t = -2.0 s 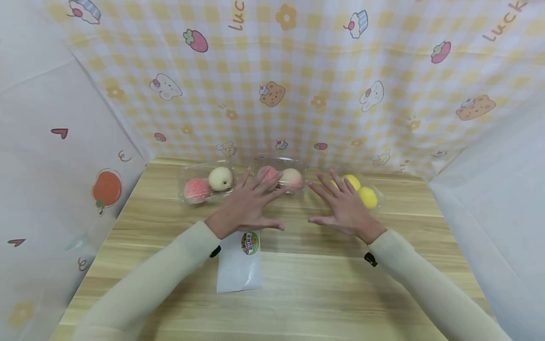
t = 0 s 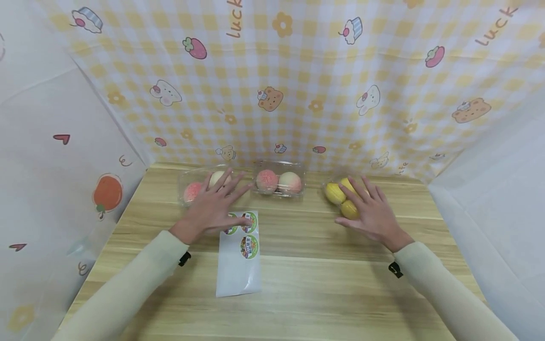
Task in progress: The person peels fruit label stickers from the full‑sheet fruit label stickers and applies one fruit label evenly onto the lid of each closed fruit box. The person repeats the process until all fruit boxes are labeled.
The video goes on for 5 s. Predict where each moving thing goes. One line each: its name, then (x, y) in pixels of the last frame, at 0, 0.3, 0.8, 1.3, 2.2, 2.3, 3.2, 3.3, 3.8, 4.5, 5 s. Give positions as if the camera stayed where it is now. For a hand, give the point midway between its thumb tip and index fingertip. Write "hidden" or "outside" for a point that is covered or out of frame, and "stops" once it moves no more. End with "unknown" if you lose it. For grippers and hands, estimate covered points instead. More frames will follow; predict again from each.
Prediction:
clear plastic box with two peaches: (278, 179) (278, 179) (278, 179) (278, 179) (279, 179) (279, 179) (280, 178) (281, 179) (282, 182) (283, 189) (285, 194)
left hand: (248, 203) (245, 202) (247, 189) (254, 171) (251, 178) (251, 179) (252, 182) (252, 182) (253, 185) (254, 194) (254, 198)
right hand: (337, 203) (341, 203) (340, 186) (330, 176) (304, 190) (303, 190) (304, 189) (304, 190) (306, 193) (310, 201) (313, 205)

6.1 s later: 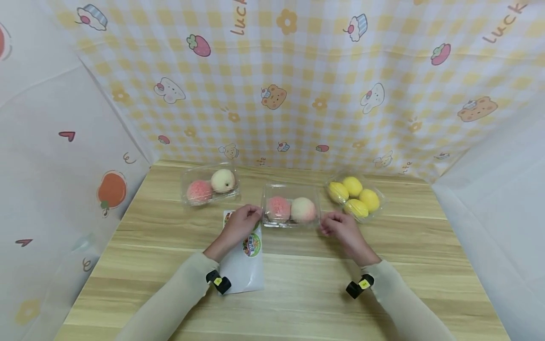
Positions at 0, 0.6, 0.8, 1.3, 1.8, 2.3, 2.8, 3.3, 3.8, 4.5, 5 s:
clear plastic box with two peaches: (291, 207) (292, 215) (293, 218) (295, 223) stops
left hand: (258, 211) (258, 222) (259, 225) (262, 231) (262, 234) (261, 234) (257, 229) (232, 221) (226, 218) (227, 224) (229, 224)
right hand: (319, 222) (321, 231) (322, 234) (325, 239) (325, 243) (325, 242) (326, 243) (326, 239) stops

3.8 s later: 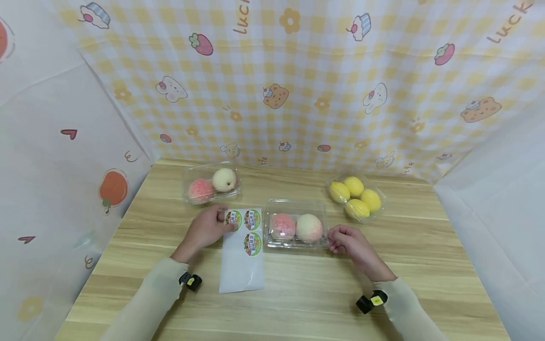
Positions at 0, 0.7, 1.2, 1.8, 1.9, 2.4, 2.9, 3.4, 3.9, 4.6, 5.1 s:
white sheet of fruit label stickers: (242, 249) (243, 248) (244, 248) (242, 241) (242, 239) (247, 232) (273, 241) (291, 243) (295, 244) stops
round colorful fruit label sticker: (233, 220) (233, 219) (235, 219) (235, 209) (235, 208) (242, 206) (267, 216) (287, 220) (291, 222) (298, 225) (300, 225)
left hand: (227, 217) (228, 223) (231, 223) (237, 212) (237, 210) (244, 210) (270, 217) (291, 222) (296, 224) (304, 226) (306, 227)
right hand: (326, 237) (327, 237) (326, 237) (327, 237) (327, 237) (327, 237) (327, 237) (331, 231) (333, 214) (311, 219) (303, 218)

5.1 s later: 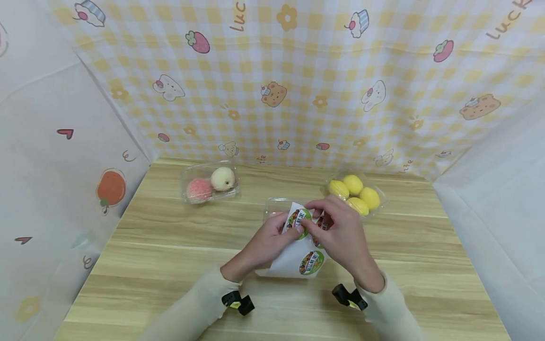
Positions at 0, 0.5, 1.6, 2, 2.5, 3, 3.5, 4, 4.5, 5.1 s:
white sheet of fruit label stickers: (296, 244) (296, 241) (297, 241) (299, 244) (297, 243) (294, 239) (294, 239) (296, 240) (293, 235) (290, 232)
left hand: (304, 226) (302, 222) (297, 218) (296, 219) (294, 216) (291, 214) (291, 217) (291, 218) (289, 215) (281, 216)

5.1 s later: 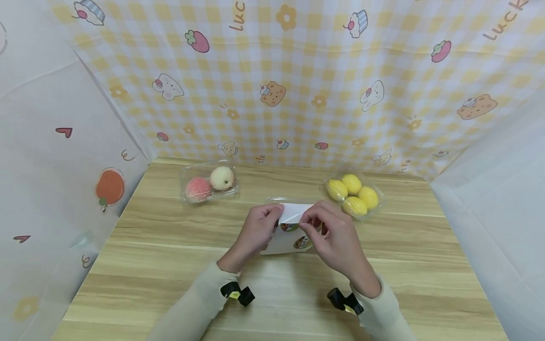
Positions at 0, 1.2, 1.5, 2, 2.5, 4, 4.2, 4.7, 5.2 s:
white sheet of fruit label stickers: (290, 231) (274, 225) (259, 224) (225, 226) (181, 221) (151, 234) (148, 236) (146, 230) (147, 225)
round colorful fruit label sticker: (290, 224) (292, 225) (295, 223) (299, 221) hidden (302, 222) stops
left hand: (281, 215) (251, 209) (234, 210) (199, 215) (153, 216) (109, 227) (102, 225) (103, 217) (108, 213)

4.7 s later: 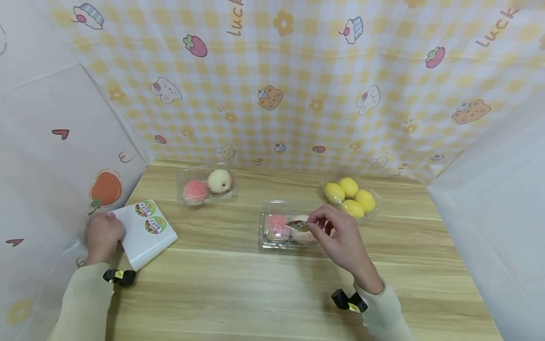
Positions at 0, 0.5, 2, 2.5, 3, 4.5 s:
white sheet of fruit label stickers: (143, 232) (144, 227) (155, 228) (147, 240) (146, 245) (144, 244)
left hand: (100, 219) (105, 215) (117, 222) (110, 233) (118, 224) (211, 206)

